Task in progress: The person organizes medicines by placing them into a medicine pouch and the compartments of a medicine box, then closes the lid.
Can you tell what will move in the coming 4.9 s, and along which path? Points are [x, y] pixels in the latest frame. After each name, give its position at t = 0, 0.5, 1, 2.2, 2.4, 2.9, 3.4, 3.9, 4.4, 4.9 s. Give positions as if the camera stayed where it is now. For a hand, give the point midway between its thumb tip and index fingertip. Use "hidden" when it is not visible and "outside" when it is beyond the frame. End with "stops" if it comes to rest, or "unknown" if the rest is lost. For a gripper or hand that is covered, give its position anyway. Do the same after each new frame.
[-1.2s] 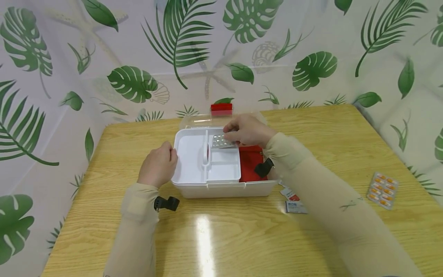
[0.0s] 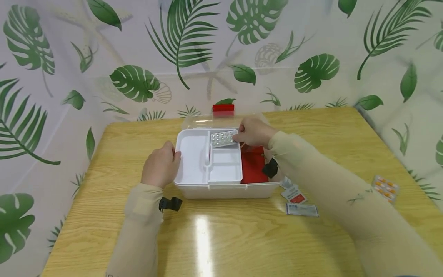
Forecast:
red and white sachet: [294, 195] [294, 195] [294, 195] [294, 195] [294, 195] [294, 195] [292, 191] [296, 144] [248, 144] [224, 164]
white printed sachet: [287, 182] [287, 182] [287, 182] [287, 182] [287, 182] [287, 182] [289, 175] [303, 140] [258, 150] [219, 159]
right hand: [241, 139] [240, 136] [239, 134] [291, 169] [290, 176] [289, 177] [290, 171] [300, 136] [256, 136] [230, 153]

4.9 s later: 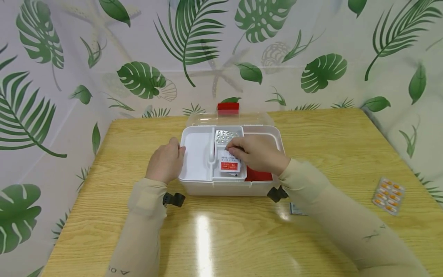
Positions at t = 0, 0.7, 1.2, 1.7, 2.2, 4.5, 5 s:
red and white sachet: [230, 162] [231, 168] [231, 161] [276, 130] [241, 154] [228, 170] [228, 170]
white printed sachet: [224, 156] [225, 165] [230, 171] [230, 171] [230, 171] hidden hidden
orange capsule blister pack: [388, 196] [388, 196] [388, 196] [388, 196] [388, 196] hidden [308, 158]
right hand: [235, 151] [233, 156] [234, 149] [283, 128] [251, 149] unknown

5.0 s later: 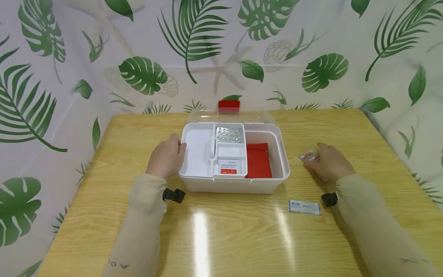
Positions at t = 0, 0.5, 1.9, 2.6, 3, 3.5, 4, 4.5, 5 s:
orange capsule blister pack: [309, 157] [312, 139] [196, 148] stops
blue and white wrapped bandage: [305, 207] [305, 207] [305, 207] [305, 206] [302, 196] [302, 197] [311, 136] [232, 149] [231, 146]
left hand: [193, 146] [193, 145] [195, 146] [196, 148] [192, 144] [191, 145] [207, 140] [231, 146] [226, 143]
right hand: [310, 156] [309, 129] [226, 142] [302, 199] [301, 191] [305, 192] [303, 145] [241, 149] [248, 143]

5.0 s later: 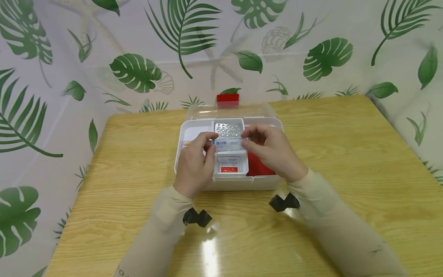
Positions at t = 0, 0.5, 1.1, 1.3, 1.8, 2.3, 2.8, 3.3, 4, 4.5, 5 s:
blue and white wrapped bandage: [230, 144] [229, 147] [231, 146] [231, 146] [227, 150] [232, 154] stops
white medicine box with clear lid: [232, 155] [232, 155] [232, 155] [232, 155] [232, 155] [232, 155] [233, 155] [232, 155] [230, 165] [231, 163] [232, 161]
left hand: [224, 140] [225, 147] [236, 152] [235, 153] [234, 153] [195, 133] [189, 140] [192, 139] [185, 133] [165, 118] [203, 146]
right hand: [247, 139] [242, 139] [243, 141] [248, 140] [241, 150] [284, 119] [278, 125] [278, 125] [281, 120] [288, 120] [284, 136]

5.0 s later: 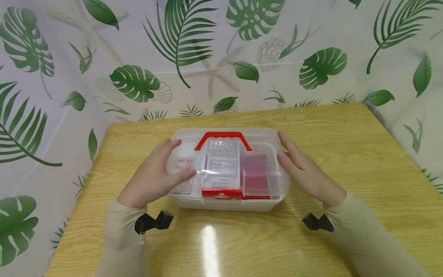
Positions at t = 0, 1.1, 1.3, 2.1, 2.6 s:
white medicine box with clear lid: [227, 169] [229, 164] [229, 162] [234, 160] [234, 158]
left hand: [199, 154] [192, 136] [195, 149] [209, 164] [213, 161]
right hand: [279, 144] [249, 143] [247, 157] [245, 172] [241, 170]

